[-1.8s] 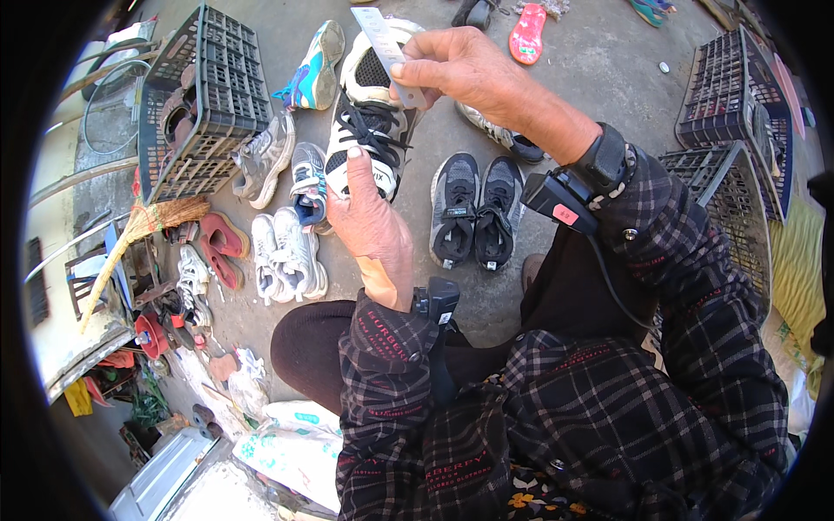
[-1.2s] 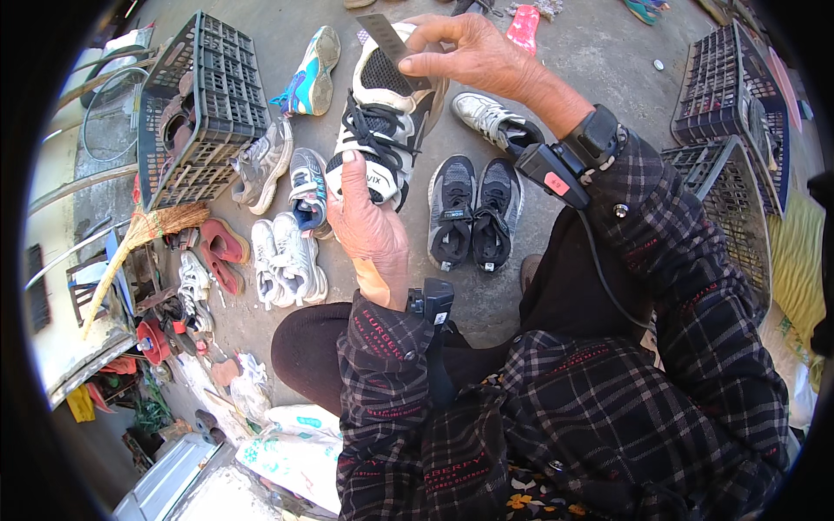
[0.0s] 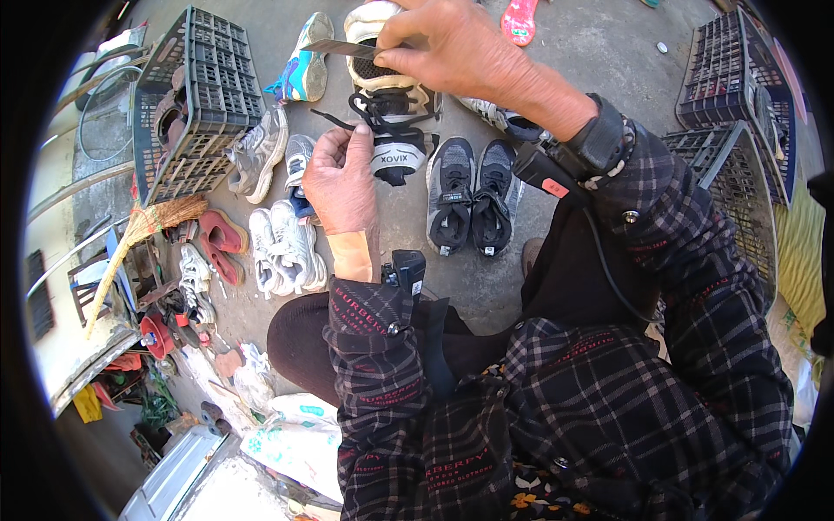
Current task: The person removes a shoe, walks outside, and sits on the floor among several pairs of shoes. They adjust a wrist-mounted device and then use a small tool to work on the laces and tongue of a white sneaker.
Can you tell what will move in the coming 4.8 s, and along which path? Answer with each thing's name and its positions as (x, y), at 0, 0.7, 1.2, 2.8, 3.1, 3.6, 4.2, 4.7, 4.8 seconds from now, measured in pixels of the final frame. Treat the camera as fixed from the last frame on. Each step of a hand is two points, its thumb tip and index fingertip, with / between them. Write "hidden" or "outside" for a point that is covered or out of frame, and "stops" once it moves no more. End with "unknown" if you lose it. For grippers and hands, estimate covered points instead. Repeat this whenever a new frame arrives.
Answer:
small metal ruler: (357, 51) (357, 45) (361, 46) (382, 29) (378, 27) (381, 26) (349, 44) (333, 133) (335, 133)
white sneaker with black laces and mesh toe: (390, 104) (391, 100) (399, 100) (358, 107) (359, 109) (369, 106) (322, 109) (289, 106) (291, 106)
left hand: (362, 126)/(363, 133) (362, 127)/(337, 109) (364, 124)/(344, 122) (330, 130)/(328, 135) (331, 132)/(327, 135) (336, 130)/(332, 131) (316, 136)/(309, 138) (300, 143)/(292, 145) (302, 141)/(294, 144)
right hand: (391, 54)/(395, 44) (390, 52)/(402, 43) (394, 53)/(403, 44) (398, 38)/(401, 38) (396, 40)/(392, 39) (400, 36)/(406, 39) (375, 58)/(385, 55) (359, 155)/(367, 148) (362, 154)/(370, 147)

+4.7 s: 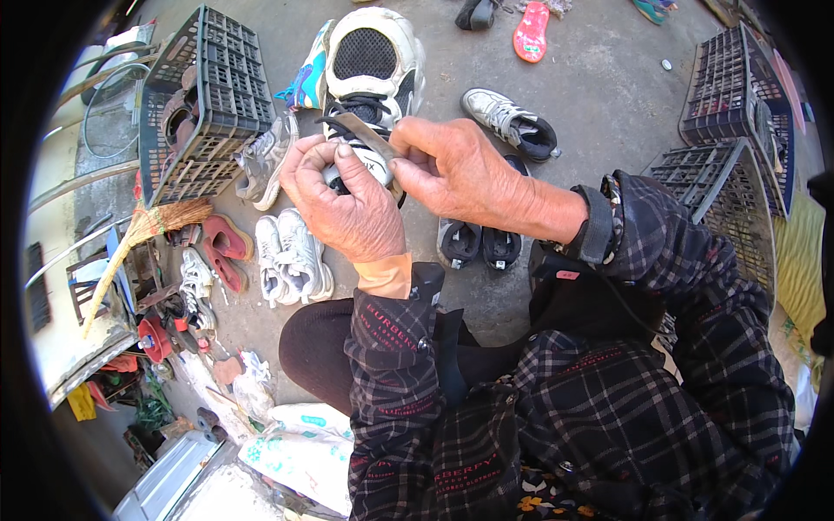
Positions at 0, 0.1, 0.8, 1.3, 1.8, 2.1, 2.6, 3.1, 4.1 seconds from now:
small metal ruler: (378, 142) (380, 142) (385, 134) (390, 130) (409, 111) (409, 102) (459, 63) (454, 76) (380, 104)
white sneaker with black laces and mesh toe: (365, 109) (367, 110) (392, 102) (405, 105) (400, 116) (402, 118) (463, 152) (410, 173) (410, 173)
white sneaker with black laces and mesh toe: hidden hidden hidden hidden hidden hidden (375, 196) (368, 186) (356, 132)
left hand: (343, 149)/(334, 151) (345, 148)/(336, 150) (355, 145)/(348, 144) (355, 141)/(351, 144) (338, 145)/(338, 152) (330, 147)/(332, 150) (440, 150)/(431, 161) (378, 171)/(377, 177) (340, 155)/(338, 149)
right hand: (404, 166)/(412, 160) (407, 166)/(415, 160) (413, 158)/(421, 152) (414, 154)/(424, 151) (419, 116)/(425, 122) (423, 109)/(434, 122) (461, 53)/(460, 70) (456, 61)/(459, 82) (394, 104)/(381, 116)

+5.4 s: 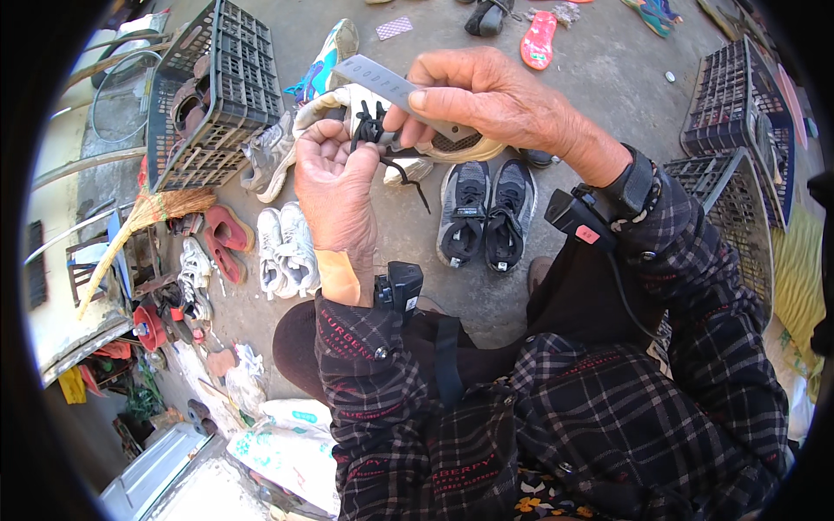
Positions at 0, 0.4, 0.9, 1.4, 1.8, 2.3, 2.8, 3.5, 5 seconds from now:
small metal ruler: (404, 94) (408, 87) (408, 96) (399, 106) (401, 108) (403, 105) (403, 101) (425, 85) (440, 75)
white sneaker with black laces and mesh toe: (388, 125) (412, 135) (431, 163) (427, 146) (428, 147) (431, 146) (433, 139) (442, 143) (445, 135)
left hand: (372, 143)/(341, 121) (390, 138)/(350, 115) (393, 143)/(374, 128) (388, 141)/(368, 131) (392, 136)/(371, 130) (400, 133)/(379, 129) (403, 134)/(383, 127) (395, 131)/(371, 121) (321, 156)/(312, 108)
right hand: (419, 106)/(420, 125) (422, 98)/(418, 112) (423, 107)/(426, 108) (428, 118)/(429, 104) (427, 117)/(435, 113) (425, 113)/(428, 111) (427, 108)/(428, 100) (433, 89)/(435, 95) (446, 78)/(448, 86)

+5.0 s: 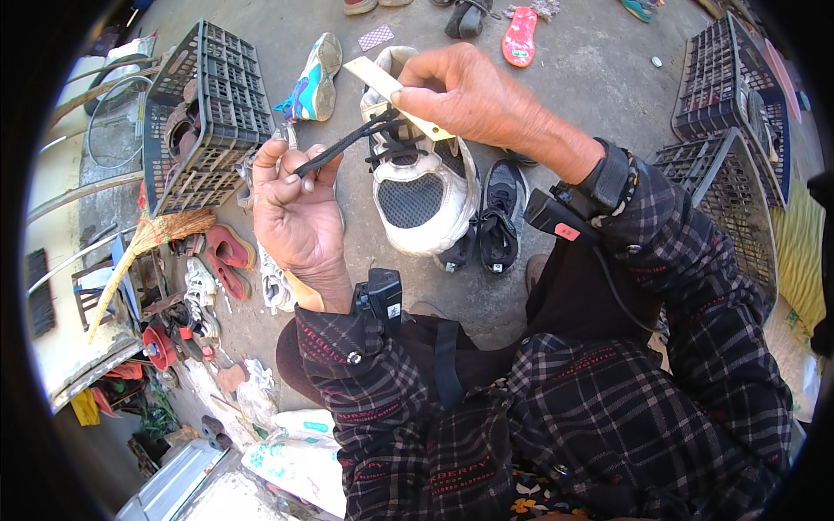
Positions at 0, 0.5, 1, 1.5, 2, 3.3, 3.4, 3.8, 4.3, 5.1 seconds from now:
small metal ruler: (397, 98) (399, 97) (400, 101) (402, 103) (401, 110) (450, 185) (453, 190) stops
white sneaker with black laces and mesh toe: (412, 154) (414, 150) (415, 152) (423, 167) (426, 160) (355, 178) (343, 167) (341, 139) (356, 124) (388, 132)
left hand: (294, 189)/(281, 144) (280, 184)/(264, 144) (363, 152)/(350, 131) (368, 142)/(366, 134) (379, 137)/(378, 136) (296, 161)/(311, 161) (286, 159)/(299, 161) (276, 157)/(292, 160) (286, 138)/(306, 138) (367, 155)/(366, 147)
right hand: (404, 100)/(410, 104) (400, 98)/(406, 101) (408, 103)/(411, 106) (407, 94)/(410, 106) (416, 106)/(423, 112) (425, 175)/(419, 166) (384, 140)/(384, 134) (355, 66)/(369, 44) (376, 70)/(362, 67) (385, 72)/(379, 65)

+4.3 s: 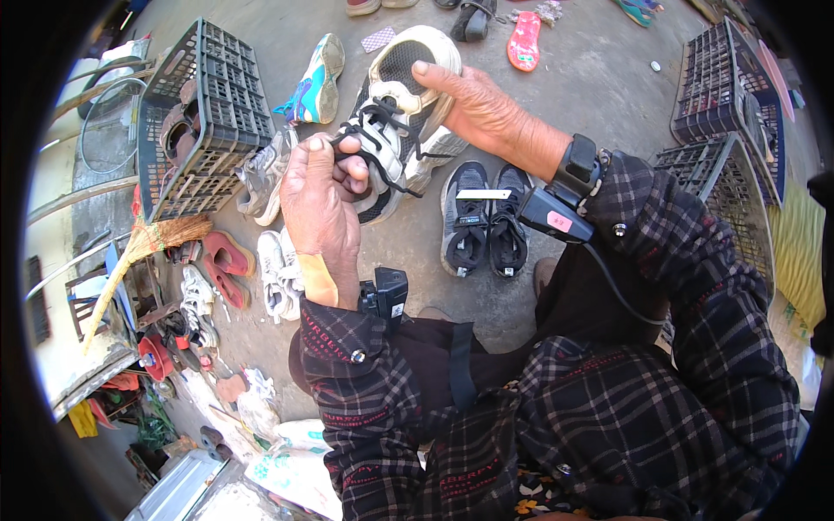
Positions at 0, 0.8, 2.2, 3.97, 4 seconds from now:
white sneaker with black laces and mesh toe: (394, 122) (426, 134) (422, 132) (440, 150) (440, 152)
left hand: (315, 134)/(337, 136) (404, 158)/(403, 148) (403, 124)/(400, 101) (415, 138)/(411, 142) (414, 138)/(410, 143)
right hand: (420, 65)/(398, 61) (427, 69)/(413, 61) (431, 93)/(435, 92) (433, 123)/(425, 121) (434, 124)/(425, 121)

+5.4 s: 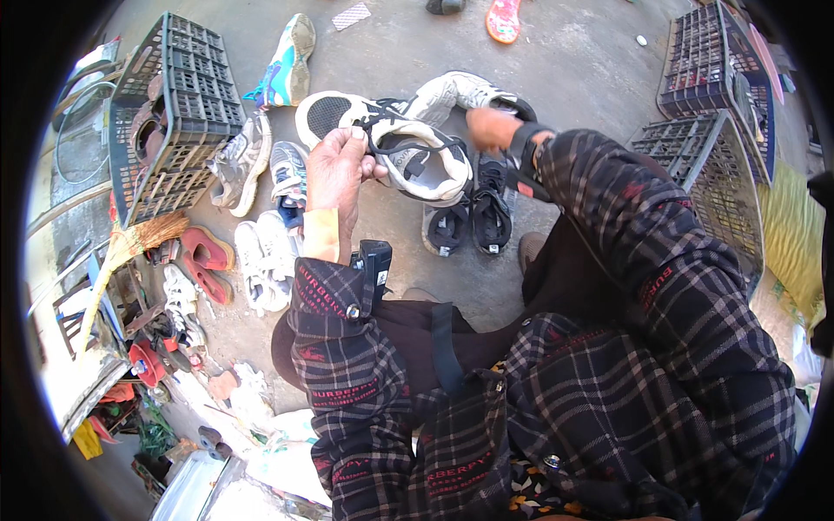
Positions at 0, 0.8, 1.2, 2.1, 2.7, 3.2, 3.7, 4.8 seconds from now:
white sneaker with black laces and mesh toe: (384, 141) (423, 154) (424, 153) (428, 154) (431, 156) (436, 160) (434, 161) (434, 143)
left hand: (361, 132)/(370, 137) (416, 153)/(419, 158) (415, 154)/(417, 160) (419, 154)/(412, 158) (424, 154)/(414, 154) (418, 150)/(420, 155) (422, 155)/(427, 153) (426, 145)/(424, 143)
right hand: (476, 143)/(481, 140) (453, 181)/(466, 189) (449, 178)/(461, 189) (445, 175)/(456, 183) (449, 180)/(454, 183) (496, 128)/(494, 127) (471, 130)/(461, 120) (445, 125)/(442, 124)

